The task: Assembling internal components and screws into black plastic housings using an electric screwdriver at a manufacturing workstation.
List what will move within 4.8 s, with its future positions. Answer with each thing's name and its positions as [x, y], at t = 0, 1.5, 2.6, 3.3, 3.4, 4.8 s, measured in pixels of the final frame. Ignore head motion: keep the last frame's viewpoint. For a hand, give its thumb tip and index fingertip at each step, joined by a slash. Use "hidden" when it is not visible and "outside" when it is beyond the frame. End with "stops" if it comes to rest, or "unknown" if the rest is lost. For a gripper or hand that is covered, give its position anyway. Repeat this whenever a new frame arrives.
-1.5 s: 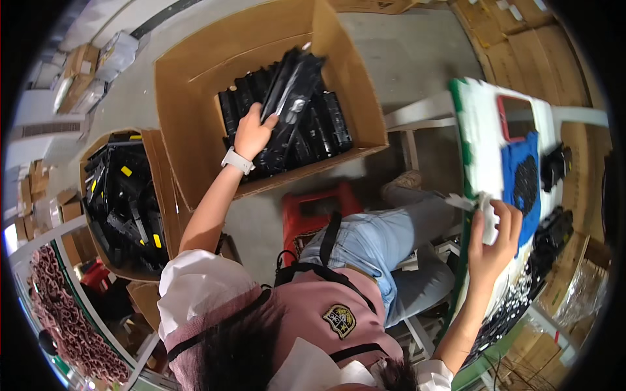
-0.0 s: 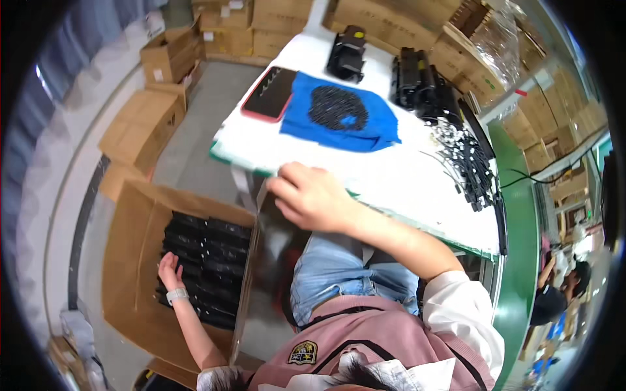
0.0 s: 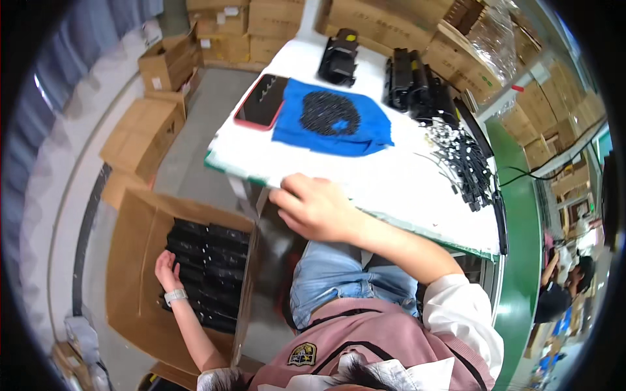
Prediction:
black plastic housing: hidden [406, 120] [419, 177] [417, 182] stops
black plastic housing: hidden [423, 134] [427, 216] [436, 216] stops
black electric screwdriver: [500, 220] [500, 220] [500, 220] [500, 220] [500, 214] [512, 248]
left hand: [168, 255]/[168, 251] [415, 144]/[398, 122] [409, 202]/[420, 182] [353, 106]/[349, 99] [330, 103]/[323, 94] [462, 209]/[462, 208]
right hand: [291, 208]/[284, 193] [444, 194]/[447, 178] [457, 216]/[461, 207] [493, 202]/[502, 193] [501, 201]/[509, 195] [555, 241]/[555, 219]

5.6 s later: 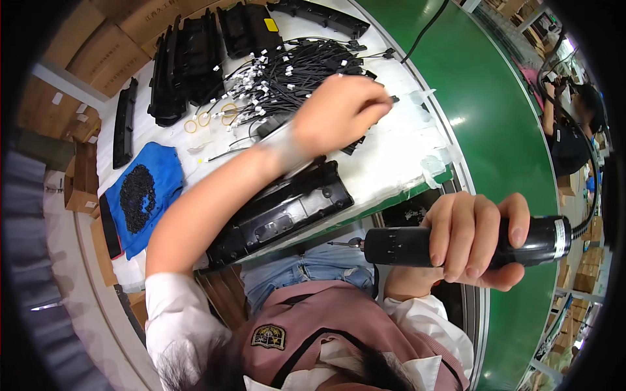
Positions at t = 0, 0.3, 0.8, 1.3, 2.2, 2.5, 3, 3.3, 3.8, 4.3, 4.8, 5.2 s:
black electric screwdriver: [462, 244] [470, 264] [456, 256] [432, 266] [347, 292] [327, 287] [291, 286] [272, 289] [320, 283] [299, 281] [276, 270] [272, 253]
black cable with white connector: [377, 101] [351, 110] [275, 142] [173, 202] hidden hidden hidden hidden [221, 252] stops
left hand: [388, 111]/[387, 102] [388, 90]/[388, 83] outside [129, 132]/[125, 114] [276, 233]/[276, 225] [275, 235]/[276, 225] [271, 232]/[272, 229] [272, 235]/[272, 229] [136, 198]/[133, 202] [132, 192]/[130, 197] [138, 195]/[139, 192] [176, 214]/[171, 199]
right hand: [519, 283]/[521, 235] [509, 298]/[516, 252] [496, 288]/[497, 245] [469, 324]/[476, 272] [320, 365]/[327, 341] [299, 345]/[299, 316] [267, 322]/[265, 290] [257, 324]/[254, 291] [331, 334]/[324, 280] [304, 329]/[303, 278] [290, 324]/[275, 263] [298, 349]/[275, 264]

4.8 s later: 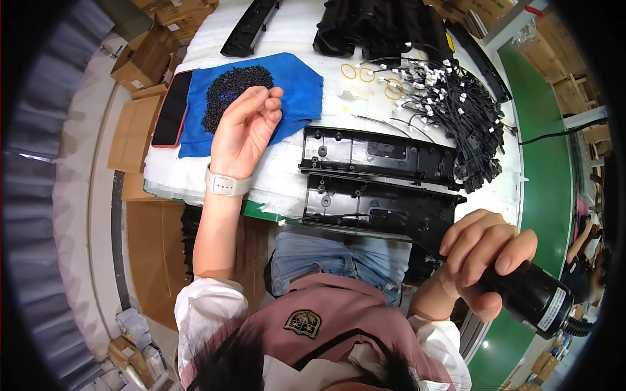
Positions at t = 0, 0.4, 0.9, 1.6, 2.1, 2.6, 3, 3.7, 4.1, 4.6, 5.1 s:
black electric screwdriver: [489, 269] [494, 254] [488, 249] [484, 236] [466, 284] [458, 281] [439, 282] [481, 289] [494, 264] [500, 271] [502, 284]
left hand: [260, 94]/[264, 92] [321, 145]/[321, 127] [359, 198]/[362, 178] [362, 217]/[370, 197] [361, 197]/[367, 187] [362, 197]/[365, 189] [362, 201]/[366, 195] [267, 105]/[266, 101] [288, 118]/[290, 112] [395, 251]/[394, 239] [399, 272]/[405, 257]
right hand: [472, 316]/[505, 264] [518, 326]/[542, 265] [533, 322]/[552, 270] [546, 279]/[548, 234] [470, 339]/[491, 301] [453, 336]/[472, 294] [420, 323]/[442, 293] [479, 346]/[502, 303] [509, 309]/[520, 265] [543, 304]/[547, 272] [533, 319]/[538, 289]

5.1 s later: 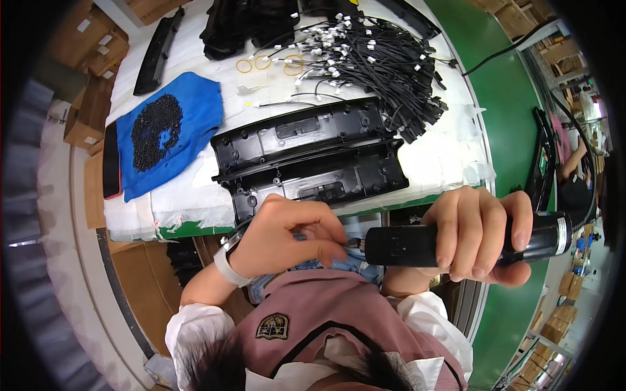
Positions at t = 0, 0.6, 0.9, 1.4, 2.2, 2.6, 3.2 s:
black electric screwdriver: [465, 242] [492, 268] [493, 257] [485, 253] [469, 255] [470, 255] [461, 250]
black cable with white connector: hidden hidden [381, 44] [286, 54] [292, 1] outside [317, 118]
left hand: [339, 255]/[340, 237] [418, 85]/[418, 80] [407, 15]/[400, 12] [247, 70]/[245, 67] [277, 10]/[277, 12] outside [288, 121]/[282, 117]
right hand: [522, 279]/[519, 239] [509, 304]/[515, 274] [510, 287]/[512, 259] [500, 280]/[501, 251] [475, 300]/[480, 256] [473, 298]/[479, 256] [483, 307]/[483, 266]

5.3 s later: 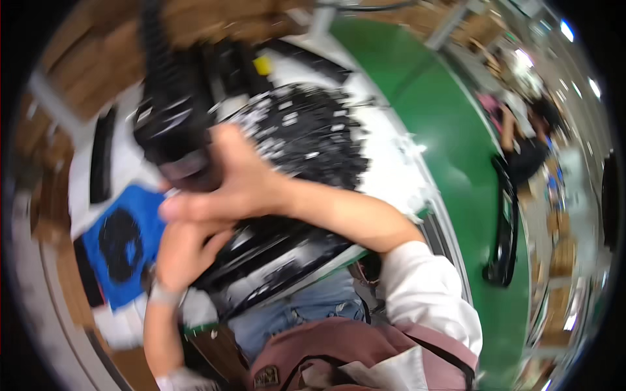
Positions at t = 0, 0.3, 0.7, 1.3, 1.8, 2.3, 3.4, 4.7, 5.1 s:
black plastic housing: [256, 238] [256, 238] [256, 238] [256, 238] [256, 238] [256, 238] [256, 238] [251, 230] [215, 247]
black plastic housing: [282, 266] [282, 266] [282, 266] [282, 266] [282, 266] [282, 266] [282, 266] [281, 271] [259, 277]
black electric screwdriver: [181, 142] [245, 155] [302, 157] [324, 136] [240, 125] [306, 143] [245, 146] [289, 132] [395, 102]
black cable with white connector: [245, 299] [245, 299] [245, 299] [245, 299] [245, 299] [245, 299] [245, 299] [245, 299] [228, 327]
black cable with white connector: hidden hidden hidden hidden hidden [304, 198] [304, 198] [304, 198] [270, 203]
left hand: [226, 232]/[224, 223] [122, 249]/[115, 247] [110, 242]/[103, 242] [123, 245]/[114, 245] [120, 247]/[115, 242] [177, 232]/[179, 228] [231, 255]/[215, 236] [247, 285]/[234, 262] [218, 307]/[204, 289]
right hand: [174, 208]/[181, 179] [165, 243]/[162, 198] [167, 239]/[178, 203] [172, 221]/[182, 189] [192, 225]/[192, 169] [369, 146]/[225, 90] [203, 139]/[197, 120] [301, 57]/[234, 83] [486, 56]/[404, 24]

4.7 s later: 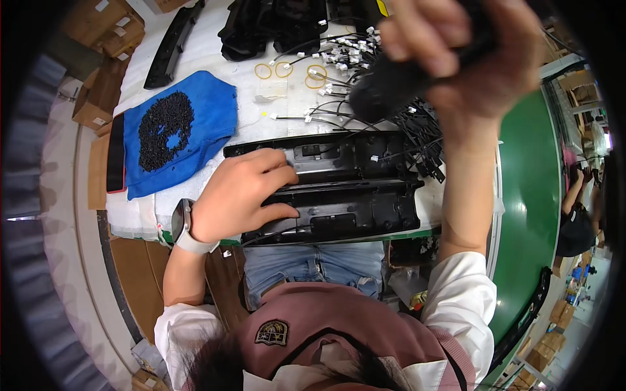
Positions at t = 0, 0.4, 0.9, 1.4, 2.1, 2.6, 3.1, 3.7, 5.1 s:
black plastic housing: [318, 158] [272, 160] [191, 75] [66, 196] [208, 299] [218, 299] [218, 299] hidden hidden
black plastic housing: [331, 214] [305, 210] [240, 99] [109, 144] [205, 283] [217, 284] [217, 284] hidden hidden
black electric screwdriver: [435, 54] [549, 117] [600, 186] [450, 65] hidden hidden hidden [482, 139] [482, 139]
black cable with white connector: [275, 233] [248, 250] hidden hidden hidden hidden hidden hidden hidden
black cable with white connector: [393, 152] [358, 135] hidden hidden hidden hidden hidden hidden hidden
pair of black plastic housings: [243, 29] [243, 29] [243, 29] [243, 29] [243, 29] [243, 29] [243, 29] [243, 29] [260, 23]
left hand: [290, 213]/[288, 183] [248, 225]/[242, 198] [178, 116]/[190, 107] [126, 194]/[133, 180] [195, 294]/[202, 297] [258, 280]/[262, 274] [227, 281]/[227, 279] [210, 4]/[207, 10] [225, 35]/[210, 24]

